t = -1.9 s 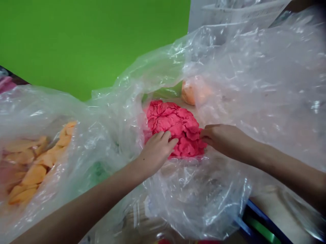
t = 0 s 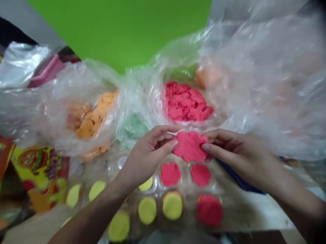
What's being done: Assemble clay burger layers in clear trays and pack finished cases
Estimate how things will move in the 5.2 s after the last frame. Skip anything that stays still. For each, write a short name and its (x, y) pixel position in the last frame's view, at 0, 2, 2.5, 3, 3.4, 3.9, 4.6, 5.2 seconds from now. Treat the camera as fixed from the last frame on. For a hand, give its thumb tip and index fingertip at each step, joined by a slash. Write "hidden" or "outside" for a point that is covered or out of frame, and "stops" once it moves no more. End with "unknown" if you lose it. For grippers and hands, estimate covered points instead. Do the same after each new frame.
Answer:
left hand: (177, 147)/(179, 138) (181, 64)/(181, 65) (188, 84)/(186, 85) unknown
right hand: (203, 153)/(198, 148) (184, 82)/(184, 84) (189, 84)/(189, 87) (189, 90)/(191, 92) (176, 115)/(170, 106) (189, 96)/(189, 96) (203, 103)/(197, 96) (184, 110)/(178, 103)

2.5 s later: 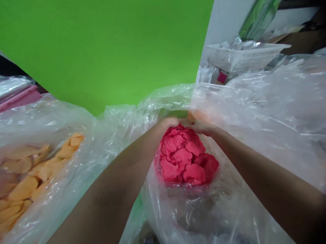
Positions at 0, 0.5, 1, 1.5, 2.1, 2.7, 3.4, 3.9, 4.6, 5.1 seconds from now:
right hand: (183, 123)/(184, 126) (185, 131)/(187, 132) (168, 178)/(160, 160) (187, 160)/(186, 155) (221, 213)/(203, 180) (179, 167)/(171, 154) (198, 165)/(191, 153) (218, 185)/(209, 170) unknown

